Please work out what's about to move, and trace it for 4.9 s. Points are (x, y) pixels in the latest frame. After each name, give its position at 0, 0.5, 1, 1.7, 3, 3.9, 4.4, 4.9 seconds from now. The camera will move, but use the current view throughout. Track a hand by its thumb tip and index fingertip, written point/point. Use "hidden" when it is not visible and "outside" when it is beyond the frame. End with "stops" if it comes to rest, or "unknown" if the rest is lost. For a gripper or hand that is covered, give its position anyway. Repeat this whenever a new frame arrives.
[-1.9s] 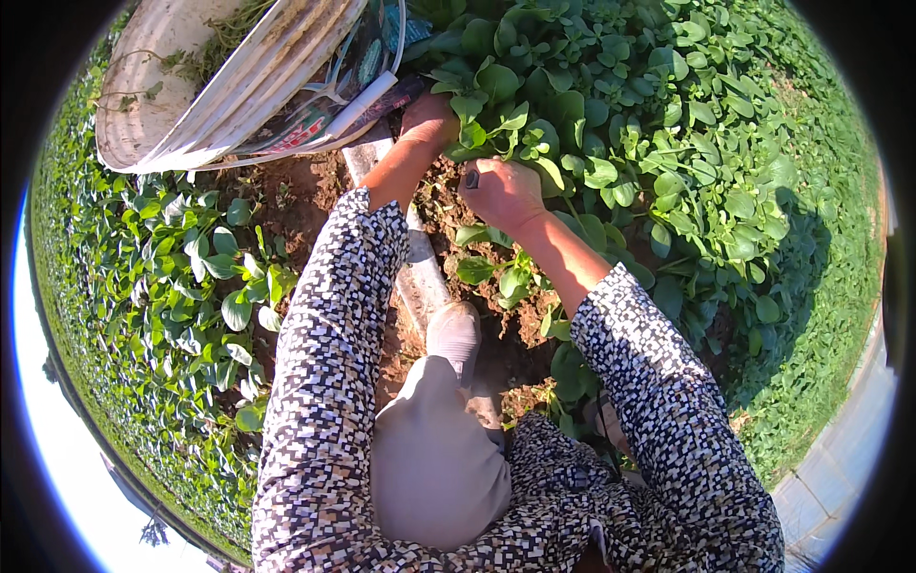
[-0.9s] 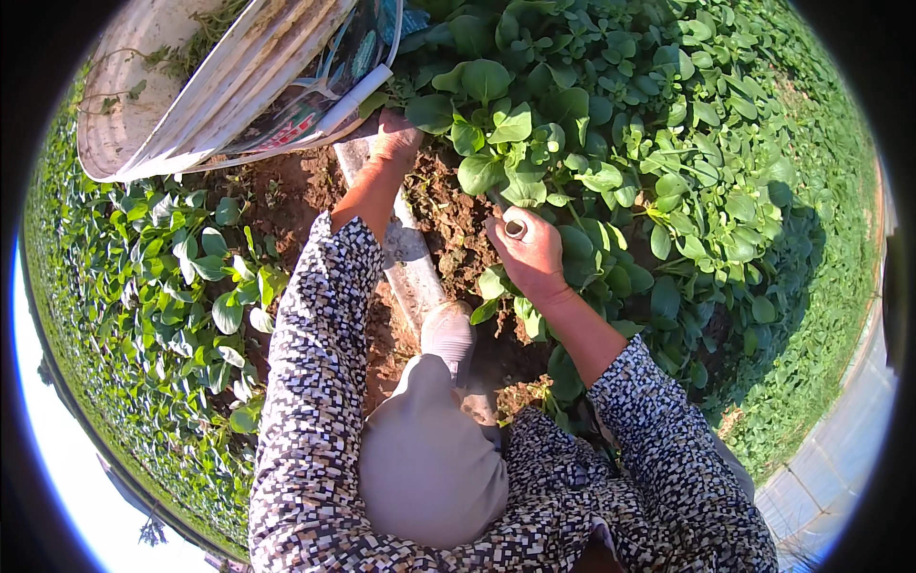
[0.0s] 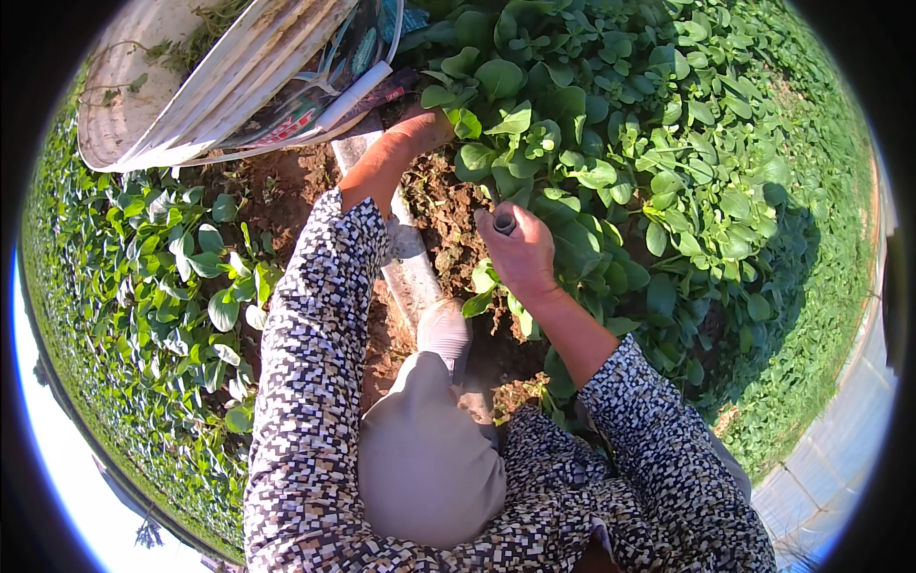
small metal hand hoe: (495, 205) (495, 224) (510, 237) hidden (504, 200) (502, 251) (486, 232) (753, 279)
left hand: (466, 117)/(466, 107) (460, 128)/(462, 114) (434, 100)/(419, 94) (451, 96)/(439, 73) (425, 141)/(428, 122) (390, 127)/(386, 81) (439, 183)/(439, 175) unknown
right hand: (480, 214)/(497, 231) (491, 218)/(506, 225) (496, 241)/(516, 252) (466, 183)/(474, 191) (484, 224)/(500, 227) (501, 300)/(518, 301) (508, 280)/(519, 279) (747, 333)/(750, 332)

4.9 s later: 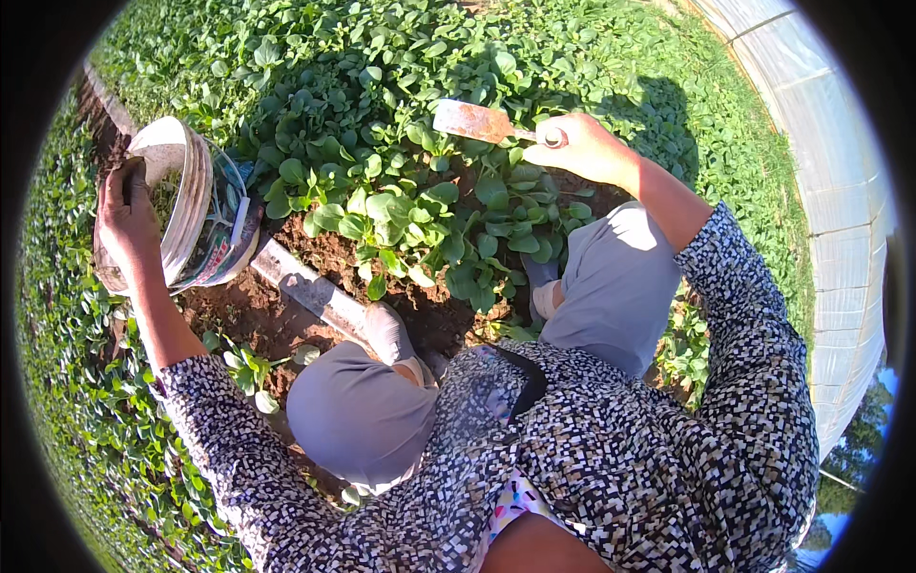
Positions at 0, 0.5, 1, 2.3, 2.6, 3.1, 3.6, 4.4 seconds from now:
small metal hand hoe: (491, 126) (610, 218) (608, 250) hidden hidden (600, 218) (593, 251) (601, 255)
left hand: (137, 180)/(134, 170) (142, 148)/(125, 150) (415, 116)/(408, 118) (398, 124)/(412, 112) (443, 115)/(452, 109) (454, 196)/(448, 188) (565, 194)/(563, 182) (586, 207)/(584, 201)
right hand: (531, 159)/(548, 156) (612, 243)/(616, 250) (606, 277)/(606, 285) (577, 278)/(576, 283) (602, 282)/(597, 288) (602, 253)/(602, 266) (593, 276)/(593, 288) (598, 264)/(600, 277)

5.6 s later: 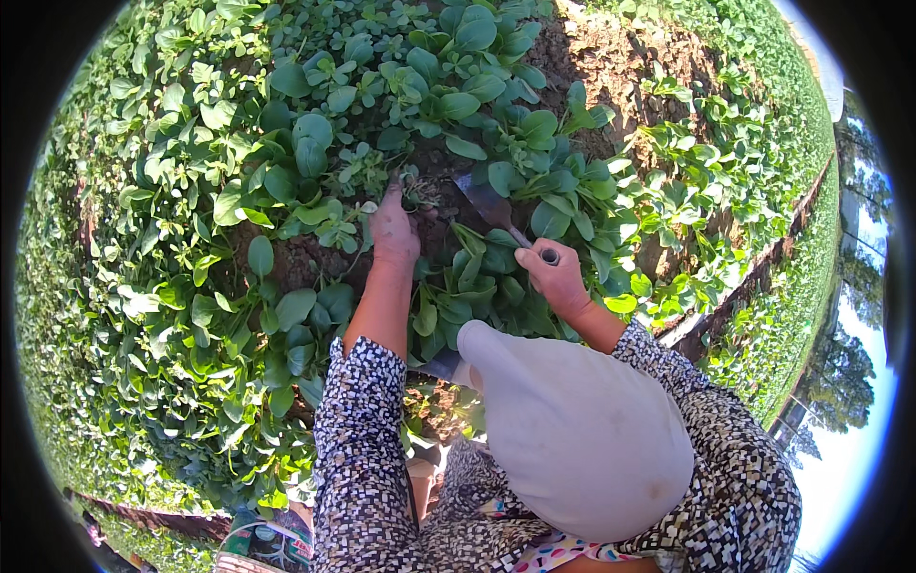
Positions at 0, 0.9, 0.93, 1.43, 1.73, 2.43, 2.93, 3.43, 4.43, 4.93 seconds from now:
small metal hand hoe: (499, 213) (460, 197) (463, 197) (461, 197) (453, 192) (443, 186) (429, 192) (396, 182) (385, 167) (363, 154)
bunch of small-leaved weeds with roots: (379, 178) (353, 128) (352, 129) (404, 95) (403, 91) (335, 127) (276, 150) (318, 106) (269, 126) (317, 78)
left hand: (402, 175)/(409, 175) (376, 144)/(364, 140) (373, 141)/(363, 143) (423, 134)/(397, 113) (412, 135)/(396, 125) (351, 134)/(346, 129) (270, 163)/(279, 153) (332, 134)/(312, 120) (293, 130)/(283, 120) (315, 111)/(305, 92)
right hand: (521, 256)/(534, 271) (471, 232)/(486, 235) (474, 233)/(489, 236) (469, 226)/(484, 233) (458, 212)/(473, 217) (459, 215)/(472, 225) (437, 221)/(451, 227) (400, 205)/(415, 207) (392, 196)/(410, 202) (366, 173)/(381, 176)

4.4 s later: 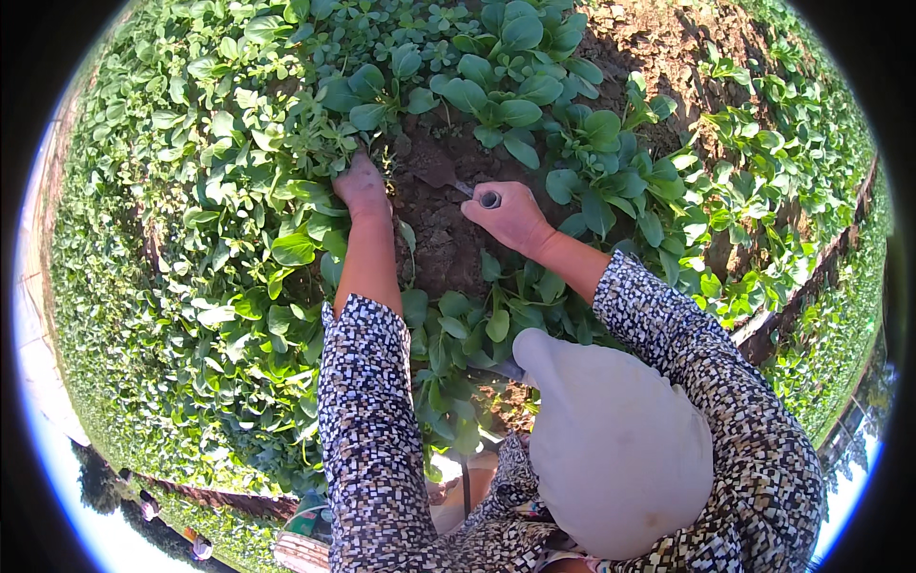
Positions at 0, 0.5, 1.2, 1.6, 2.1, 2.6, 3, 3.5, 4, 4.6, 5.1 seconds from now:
small metal hand hoe: (451, 179) (427, 166) (472, 195) (439, 205) (482, 220) (490, 222) stops
bunch of small-leaved weeds with roots: (329, 140) (371, 91) (325, 155) (390, 162) (376, 187) (373, 366) (379, 451) (402, 466) (409, 461) (410, 455) (412, 454)
left hand: (355, 143)/(343, 132) (374, 122)/(361, 104) (314, 166)/(325, 154) (370, 192)/(359, 165) (402, 183)/(412, 175) (370, 360)/(380, 351) (383, 460)/(391, 446) (398, 475)/(406, 461) (404, 467)/(412, 458) (403, 469)/(412, 454) (408, 460)/(417, 455)
right hand: (460, 208)/(478, 213) (432, 186)/(447, 187) (495, 241)/(514, 242) (447, 229)/(457, 225) (483, 245)/(494, 234) (586, 207)/(590, 202) (581, 190)/(579, 181) (572, 162)/(572, 158) (587, 158)/(592, 153) (561, 201)/(566, 192) (570, 162)/(564, 137)

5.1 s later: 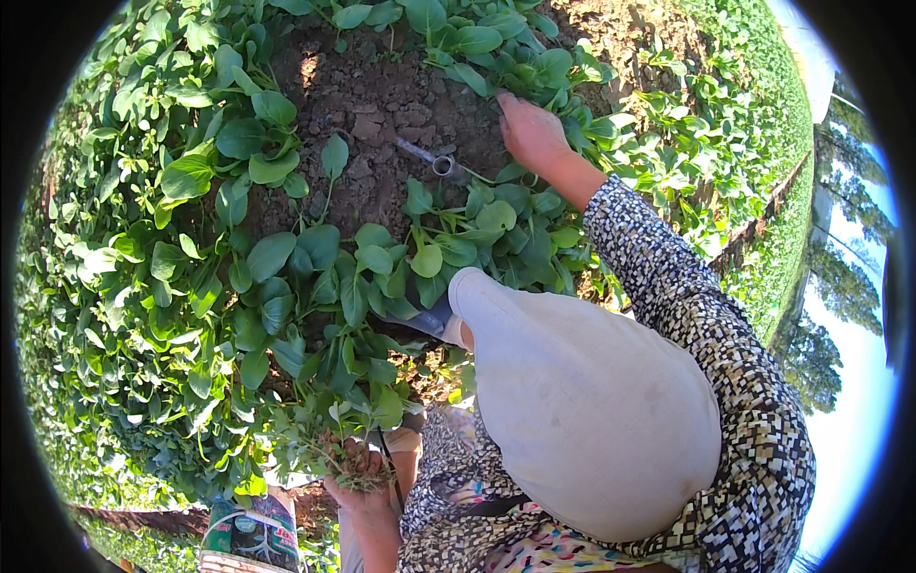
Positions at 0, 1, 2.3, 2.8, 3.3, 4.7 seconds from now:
bunch of small-leaved weeds with roots: (328, 441) (324, 440) (326, 433) (319, 439) (325, 434) (288, 571)
left hand: (324, 448)/(333, 441) (324, 448)/(332, 435) (323, 443)/(333, 432) (316, 448)/(323, 437) (323, 448)/(333, 435) (257, 558)/(248, 557)
right hand: (504, 118)/(501, 94) (503, 123)/(488, 101) (402, 86)/(407, 76) (410, 64)/(412, 54) (401, 65)/(397, 61) (329, 572)/outside

